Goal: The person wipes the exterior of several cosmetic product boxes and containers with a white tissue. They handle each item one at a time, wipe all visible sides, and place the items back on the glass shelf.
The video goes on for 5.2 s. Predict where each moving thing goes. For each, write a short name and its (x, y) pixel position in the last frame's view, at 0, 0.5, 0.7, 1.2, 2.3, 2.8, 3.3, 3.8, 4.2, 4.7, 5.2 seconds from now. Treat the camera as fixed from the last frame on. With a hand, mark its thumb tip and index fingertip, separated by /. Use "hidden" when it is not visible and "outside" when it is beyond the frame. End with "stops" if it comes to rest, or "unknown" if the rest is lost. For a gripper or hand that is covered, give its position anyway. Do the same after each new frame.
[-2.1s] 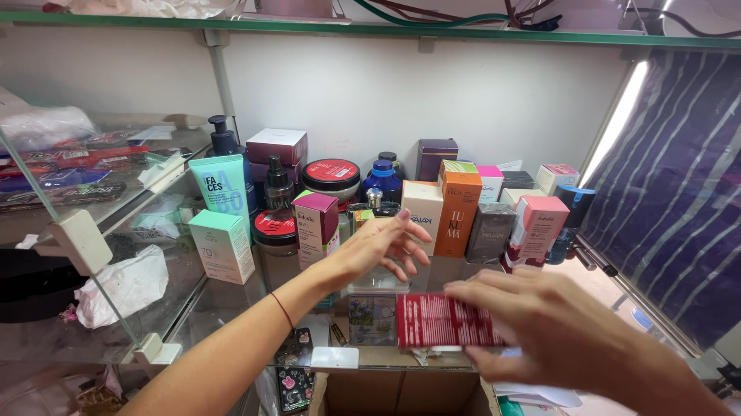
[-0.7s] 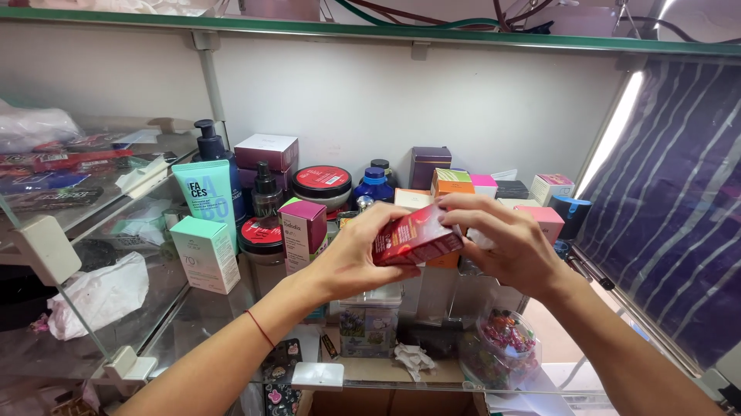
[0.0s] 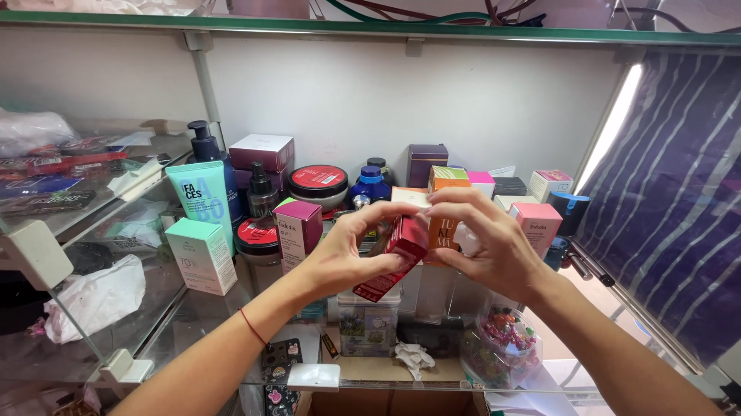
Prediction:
dark red cosmetic carton: (394, 257) (389, 269) (391, 268) (397, 258) (400, 252) (403, 282) (396, 294) stops
red tube with white cap: hidden hidden hidden hidden (421, 244) (463, 223) (416, 244) (401, 225) (397, 223) (402, 233) (396, 229)
crumpled white tissue: (467, 238) (450, 258) (452, 258) (460, 256) (469, 247) (514, 248) (466, 257) (463, 215) (424, 207) (435, 217) (425, 225)
left hand: (410, 262)/(418, 199) (422, 283)/(426, 213) (420, 281)/(422, 213) (412, 278)/(413, 243) (417, 274)/(422, 230) (423, 296)/(424, 229) (424, 264)/(430, 230) (408, 245)/(412, 212) (404, 234)/(409, 213) (404, 229)/(415, 197) (413, 249)/(400, 211)
right hand: (427, 250)/(423, 214) (419, 279)/(410, 252) (419, 280)/(434, 258) (423, 276)/(424, 258) (439, 250)/(429, 238) (512, 186)/(492, 183) (459, 213)/(439, 199) (464, 214)/(477, 211) (424, 229)/(419, 229) (443, 218)/(432, 219) (435, 225)/(425, 225)

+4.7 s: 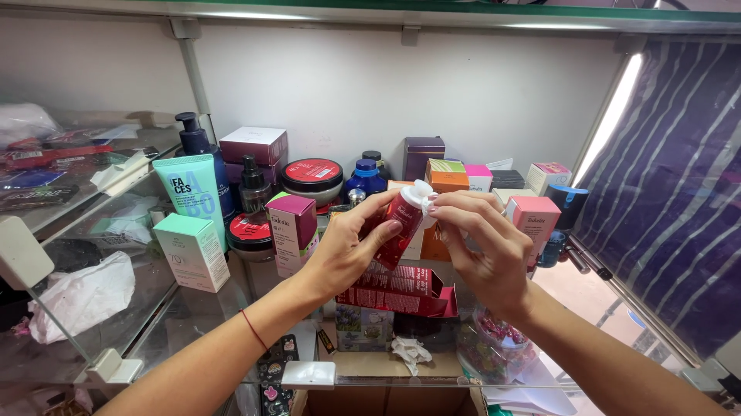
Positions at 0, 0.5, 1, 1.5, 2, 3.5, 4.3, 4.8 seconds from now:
red tube with white cap: (397, 228) (391, 224) (392, 230) (383, 231) (384, 205) (387, 244) (403, 241) (397, 220)
crumpled white tissue: (431, 210) (420, 219) (430, 215) (416, 199) (404, 224) (410, 219) (425, 198) (376, 260)
left hand: (399, 223)/(410, 190) (408, 243)/(395, 205) (388, 209)/(417, 211) (382, 197)/(408, 190) (371, 189)/(391, 176) (404, 216)/(416, 204) (399, 222)/(415, 197) (385, 212)/(395, 191)
right hand: (438, 212)/(428, 213) (431, 219)/(420, 219) (440, 210)/(431, 210) (404, 243)/(387, 238) (385, 274)/(369, 269) (423, 224)/(407, 221) (430, 226)/(408, 218) (393, 262)/(375, 266)

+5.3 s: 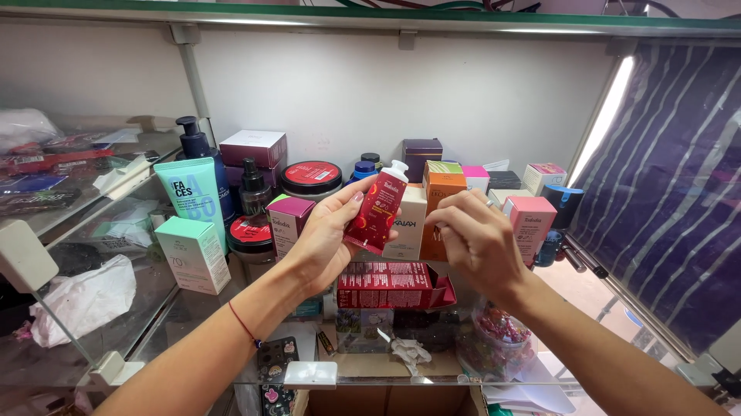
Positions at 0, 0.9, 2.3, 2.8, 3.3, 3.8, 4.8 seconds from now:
dark red cosmetic carton: (390, 285) (410, 287) (400, 232) (398, 240) (394, 239) (408, 239) (420, 286)
red tube with white cap: (377, 210) (460, 182) (408, 232) (408, 235) hidden hidden hidden
crumpled white tissue: hidden hidden (479, 220) (469, 223) (449, 241) (469, 205) (427, 231)
left hand: (363, 197)/(382, 177) (427, 309)/(428, 254) (411, 258)/(412, 189) (410, 261)/(412, 217) (407, 259)/(397, 204) (424, 268)/(408, 208) (424, 278)/(408, 232)
right hand: (443, 219)/(429, 222) (516, 187)/(512, 167) (433, 221)/(438, 187) (430, 223)/(434, 200) (407, 248)/(403, 229) (460, 209)/(455, 186) (432, 229)/(408, 225)

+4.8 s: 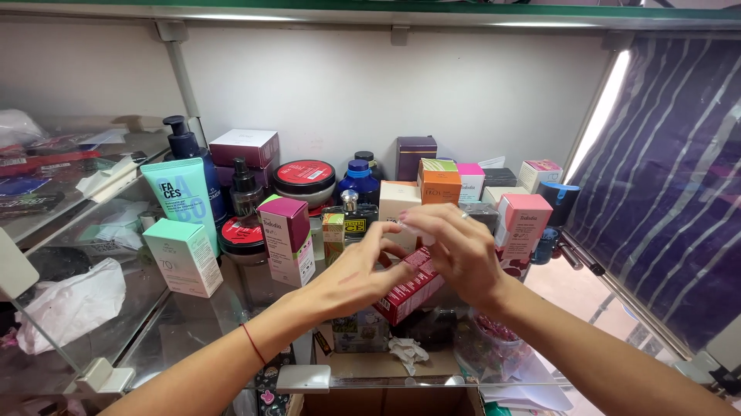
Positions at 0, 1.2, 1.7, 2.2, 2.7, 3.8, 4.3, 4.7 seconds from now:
dark red cosmetic carton: (410, 285) (391, 199) (411, 204) (400, 230) (416, 197) (387, 223) (367, 239) (367, 234)
crumpled white tissue: (419, 229) (380, 262) (371, 256) (417, 209) (397, 235) (434, 249) (422, 284) hidden
left hand: (416, 277)/(400, 230) (373, 201)/(390, 194) (378, 202)/(404, 202) (390, 226)/(412, 219) (376, 205)/(405, 221) (395, 250)/(388, 210) (373, 234)/(382, 198) (366, 234)/(377, 196)
right hand: (424, 227)/(400, 223) (383, 295)/(368, 297) (394, 277)/(381, 274) (429, 219)/(413, 214) (414, 268)/(388, 259) (404, 234)/(407, 223) (385, 271)/(382, 267) (382, 276)/(368, 266)

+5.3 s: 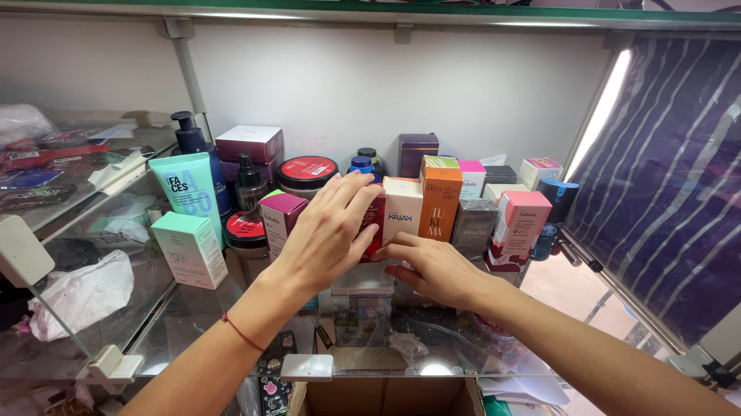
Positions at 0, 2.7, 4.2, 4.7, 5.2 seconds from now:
dark red cosmetic carton: (373, 225) (361, 195) stops
crumpled white tissue: hidden hidden (490, 265) (470, 254) (465, 263)
left hand: (374, 224)/(381, 187) (404, 229)/(410, 208) (412, 268)/(420, 203) (413, 263)/(422, 207) (414, 258)/(421, 193)
right hand: (387, 267)/(378, 261) outside (423, 233)/(407, 225) (425, 216)/(432, 209) (422, 214)/(411, 218)

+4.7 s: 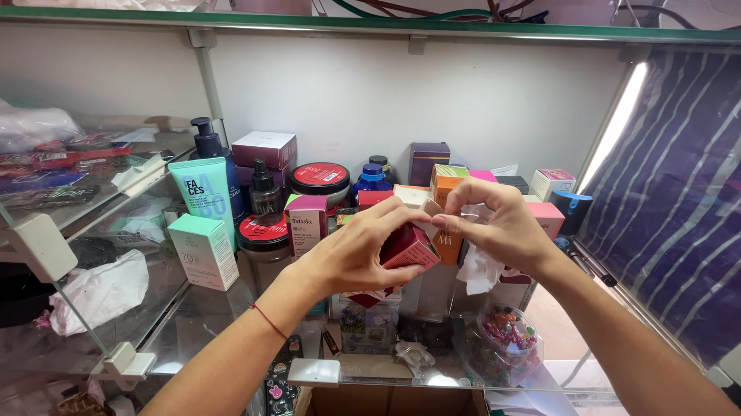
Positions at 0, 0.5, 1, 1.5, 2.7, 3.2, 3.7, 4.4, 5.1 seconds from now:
crumpled white tissue: (479, 263) (474, 273) (482, 271) (493, 283) (472, 264) (474, 235) (439, 205) (471, 197) (396, 235)
pink carton with cherry pattern: (397, 259) (397, 256) (401, 252) (405, 251) (398, 298) stops
pink tube with white cap: hidden hidden hidden hidden (439, 229) (397, 220) (396, 224) (393, 226) (390, 207)
left hand: (422, 271)/(432, 215) (422, 266)/(432, 201) (422, 266)/(433, 199) (419, 269)/(434, 208) (439, 284)/(442, 202) (422, 229)/(411, 199) (413, 212)/(418, 193) (398, 192)/(418, 191) (382, 185)/(404, 172)
right hand: (435, 224)/(441, 217) (431, 222)/(421, 226) (433, 233)/(432, 236) (429, 244)/(424, 248) (472, 185)/(449, 192) (498, 169)/(490, 142) (435, 222)/(442, 190) (453, 200)/(458, 197) (386, 266)/(378, 269)

